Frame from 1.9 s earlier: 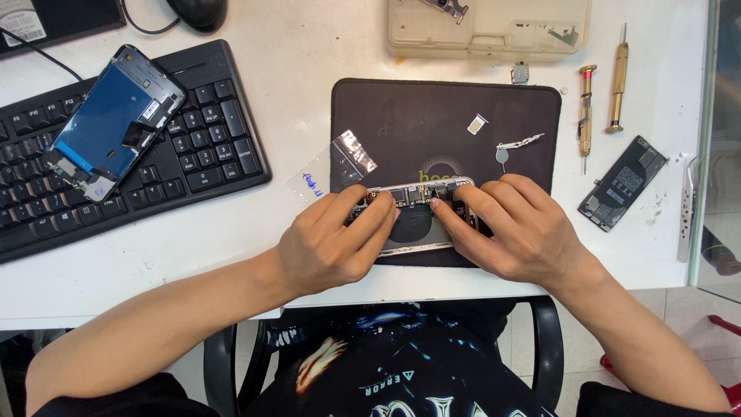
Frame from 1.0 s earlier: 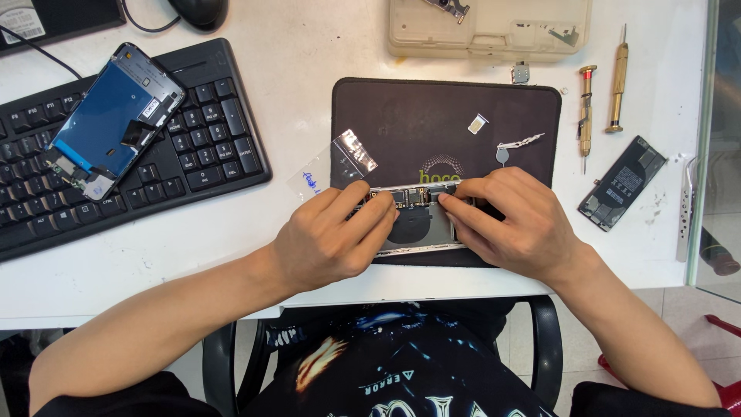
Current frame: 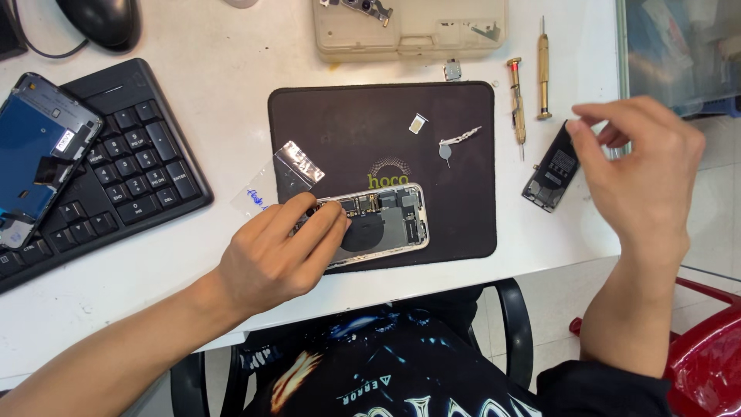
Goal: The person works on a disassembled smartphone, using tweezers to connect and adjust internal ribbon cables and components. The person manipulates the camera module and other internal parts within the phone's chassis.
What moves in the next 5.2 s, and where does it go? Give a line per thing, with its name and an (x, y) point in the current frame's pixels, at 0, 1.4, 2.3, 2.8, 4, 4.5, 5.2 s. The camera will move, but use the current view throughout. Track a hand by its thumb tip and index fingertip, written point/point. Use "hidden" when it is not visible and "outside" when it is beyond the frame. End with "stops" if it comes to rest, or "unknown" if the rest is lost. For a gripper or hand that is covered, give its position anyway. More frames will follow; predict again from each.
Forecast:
open smartphone chassis: (365, 227) (364, 232) (359, 238) stops
left hand: (334, 224)/(334, 214) (339, 230)/(332, 219) (335, 236)/(329, 225) stops
right hand: (577, 130)/(585, 111) (611, 187)/(620, 167) (420, 236)/(393, 207) (413, 237)/(400, 213) (404, 233)/(395, 208) stops

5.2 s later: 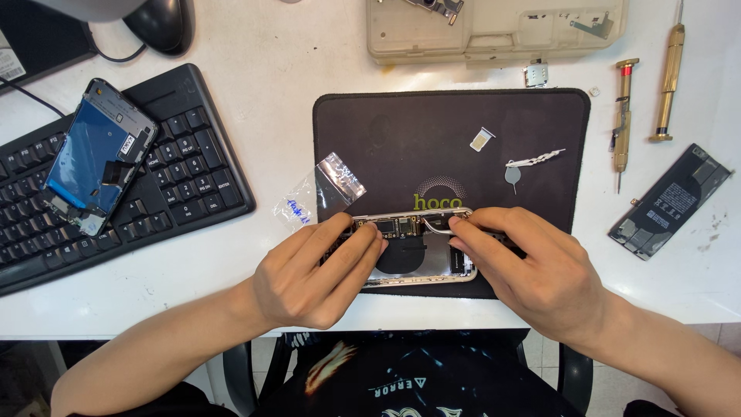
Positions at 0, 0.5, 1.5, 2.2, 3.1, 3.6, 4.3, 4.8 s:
curved metal tweezers: (465, 233) (464, 262) (456, 261) (453, 263) (453, 260) (455, 260) (450, 261) (456, 259)
right hand: (457, 250)/(455, 223) (460, 273)/(463, 246) (449, 269)/(458, 246) (445, 268)/(451, 246) (446, 262)/(455, 242) (448, 262)/(457, 242) (443, 264)/(451, 242) (450, 264)/(459, 243)

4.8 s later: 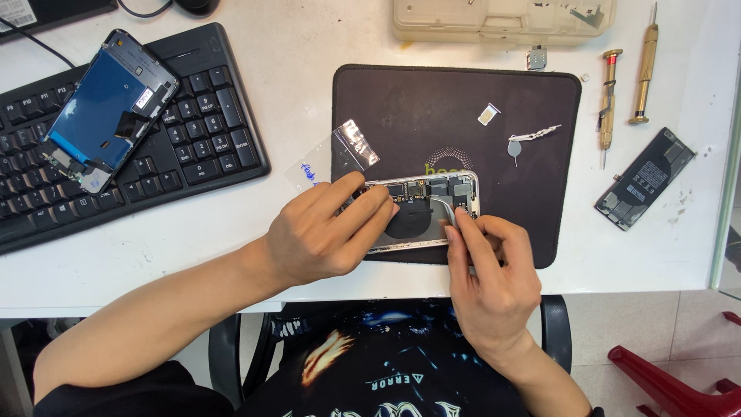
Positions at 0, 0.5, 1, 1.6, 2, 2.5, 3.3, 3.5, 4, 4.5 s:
curved metal tweezers: (456, 227) (503, 220) (478, 213) (467, 249) (433, 234) (432, 226) (434, 226) (434, 225) (455, 210) (446, 216)
open smartphone chassis: (411, 212) (409, 216) (411, 214) (404, 214) (396, 216) (399, 217) (403, 221) stops
left hand: (390, 210)/(379, 202) (383, 214)/(402, 192) (379, 213)/(395, 186) (378, 279)/(368, 229) (388, 267)/(374, 205) (390, 266)/(373, 204) (396, 271)/(383, 208) (395, 271)/(384, 210) (394, 270)/(385, 209) (395, 267)/(378, 205)
right hand: (449, 232)/(460, 210) (489, 213)/(500, 193) (471, 221)/(471, 200) (440, 240)/(428, 210) (425, 232)/(391, 199) (424, 211)/(395, 189) (418, 222)/(399, 195) (422, 220)/(402, 195) (427, 214)/(422, 186) (423, 219)/(413, 188)

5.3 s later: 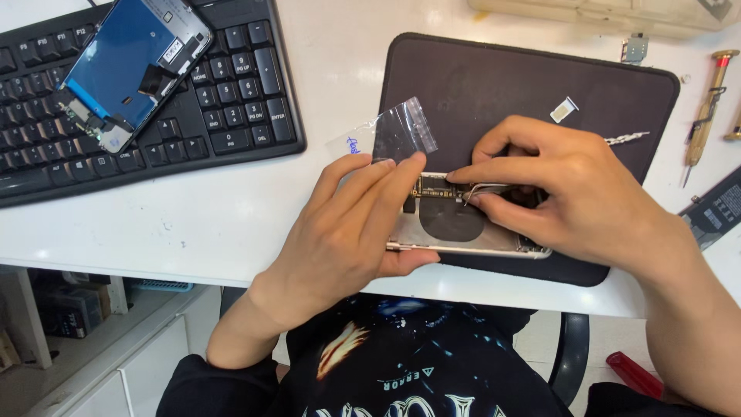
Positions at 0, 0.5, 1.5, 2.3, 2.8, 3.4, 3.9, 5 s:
curved metal tweezers: (502, 188) (481, 185) (474, 188) (465, 205) (459, 208) (466, 209) stops
open smartphone chassis: (460, 214) (461, 211) (458, 207) (446, 209) stops
left hand: (440, 262)/(411, 162) (439, 261)/(410, 160) (429, 260)/(407, 201) (417, 259)/(400, 202) (419, 253)/(401, 197) (414, 266)/(399, 209) (416, 268)/(403, 213) (418, 268)/(406, 205)
right hand: (480, 203)/(461, 178) (465, 204)/(440, 188) (465, 205)/(425, 185) (457, 203)/(438, 173) (442, 208)/(435, 175) (445, 212)/(443, 181) (448, 208)/(451, 181) (438, 217)/(448, 186)

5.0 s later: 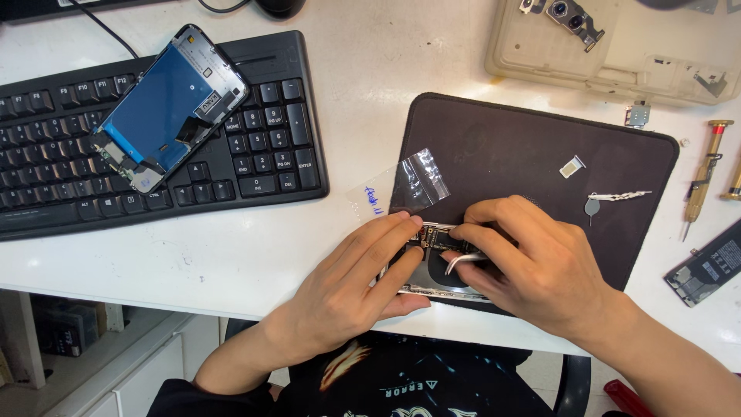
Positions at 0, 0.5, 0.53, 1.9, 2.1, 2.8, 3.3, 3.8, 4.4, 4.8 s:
curved metal tweezers: (478, 256) (476, 258) (476, 258) (474, 230) (473, 230) (469, 232) (468, 231) (467, 231) (468, 231) (514, 254)
right hand: (448, 262)/(460, 235) (452, 260)/(467, 230) (452, 261)/(467, 231) (500, 253)/(470, 218) (489, 254)/(468, 218) (485, 249)/(461, 222) (487, 248)/(462, 223) (476, 248)/(456, 225) (483, 252)/(460, 217) (500, 255)/(497, 230)

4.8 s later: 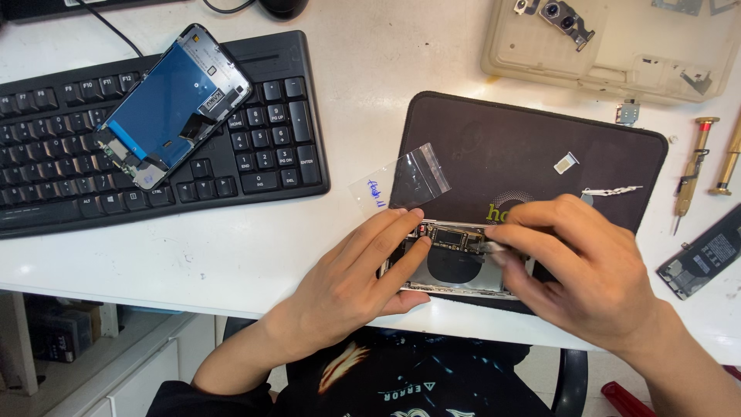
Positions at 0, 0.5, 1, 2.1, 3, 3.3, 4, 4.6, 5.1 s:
curved metal tweezers: (512, 251) (504, 267) (501, 274) (520, 280) (483, 279) (475, 267) (475, 263) (478, 262) (530, 274)
left hand: (424, 306)/(425, 246) (423, 307)/(427, 246) (427, 310)/(428, 247) (436, 306)/(445, 243) (434, 307)/(435, 244) (433, 308)/(432, 248) (434, 307)/(433, 251) (436, 302)/(437, 246) (435, 303)/(441, 240)
right hand: (498, 253)/(496, 228) (462, 258)/(475, 233) (461, 253)/(469, 237) (488, 264)/(468, 240) (466, 269)/(444, 233) (462, 264)/(432, 229) (457, 259)/(431, 227) (463, 261)/(433, 227) (512, 270)/(495, 241)

